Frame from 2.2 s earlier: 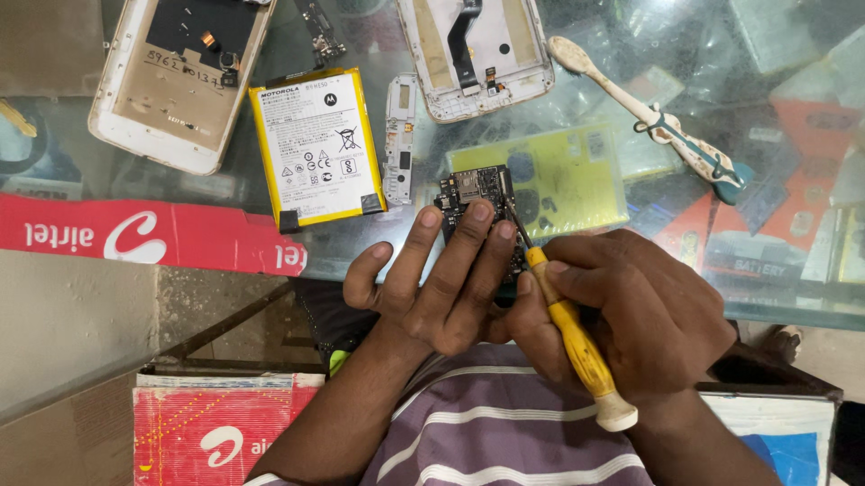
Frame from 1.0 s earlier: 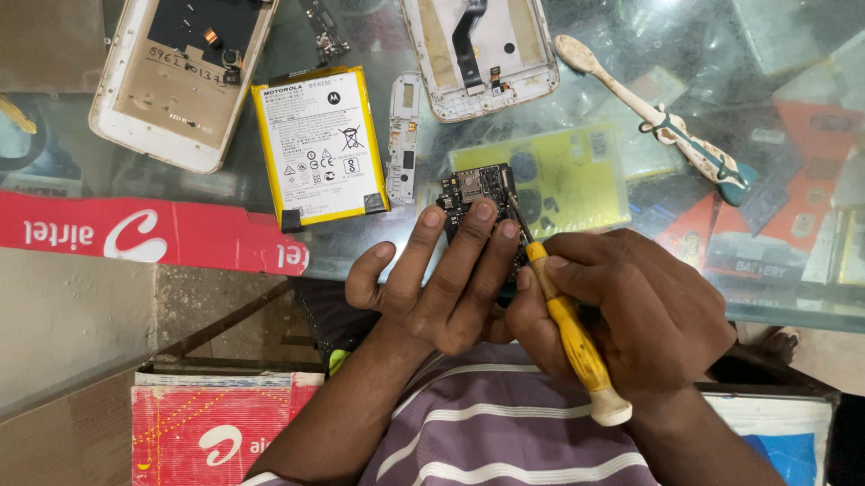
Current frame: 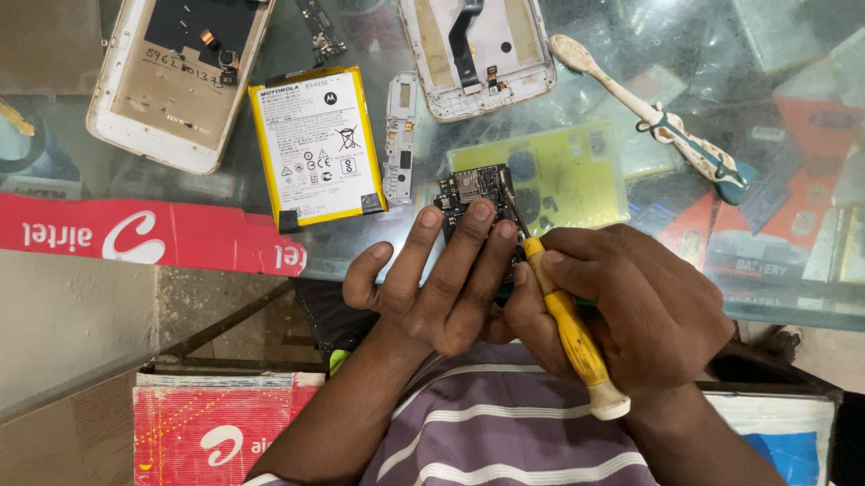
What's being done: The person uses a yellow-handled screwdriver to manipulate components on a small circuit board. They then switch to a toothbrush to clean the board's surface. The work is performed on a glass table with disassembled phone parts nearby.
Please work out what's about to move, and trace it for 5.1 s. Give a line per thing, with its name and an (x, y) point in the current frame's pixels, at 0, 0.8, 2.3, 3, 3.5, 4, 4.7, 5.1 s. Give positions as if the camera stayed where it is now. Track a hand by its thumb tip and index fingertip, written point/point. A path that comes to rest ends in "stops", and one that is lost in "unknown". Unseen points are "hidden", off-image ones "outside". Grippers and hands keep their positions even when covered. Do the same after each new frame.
yellow-handled screwdriver: (560, 304) (664, 285) (627, 98) stops
white and teal toothbrush: (650, 117) (650, 117) (612, 190) (616, 190) (611, 196) (604, 196) (609, 206) (733, 199)
left hand: (501, 266)/(505, 218) (559, 307)/(503, 213) (565, 295)/(506, 201) (564, 305)/(503, 208) stops
right hand: (523, 258)/(567, 268) (591, 225)/(618, 190) (654, 204)/(631, 175) (664, 194)/(639, 161) (659, 207)/(631, 168) (657, 199)/(627, 161) (661, 220)/(632, 187) (769, 229)/(758, 211)

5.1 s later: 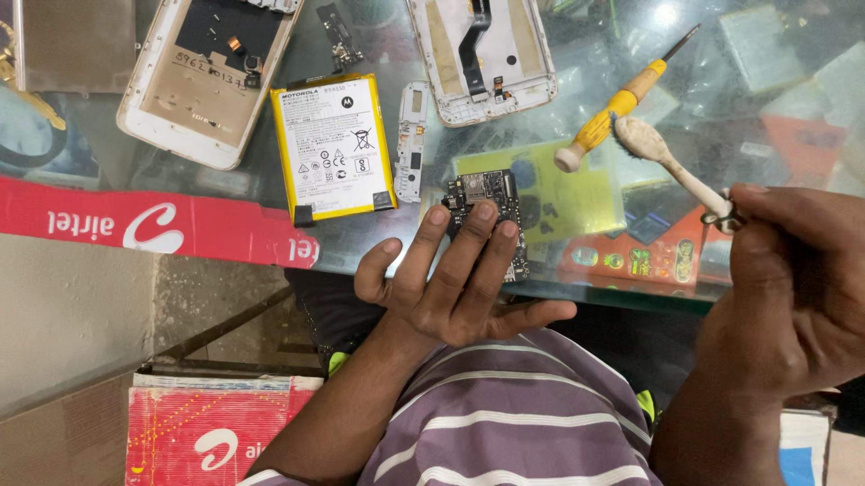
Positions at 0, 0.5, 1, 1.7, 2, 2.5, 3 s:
white and teal toothbrush: (723, 209) (604, 237) (602, 230) (602, 233) (613, 221) (603, 237) (608, 225)
right hand: (757, 238)/(747, 221) (626, 229)/(623, 216) (592, 230)/(612, 223) (603, 231)/(623, 229) (619, 213)/(638, 209) (598, 240)/(618, 235) (612, 226)/(630, 224)

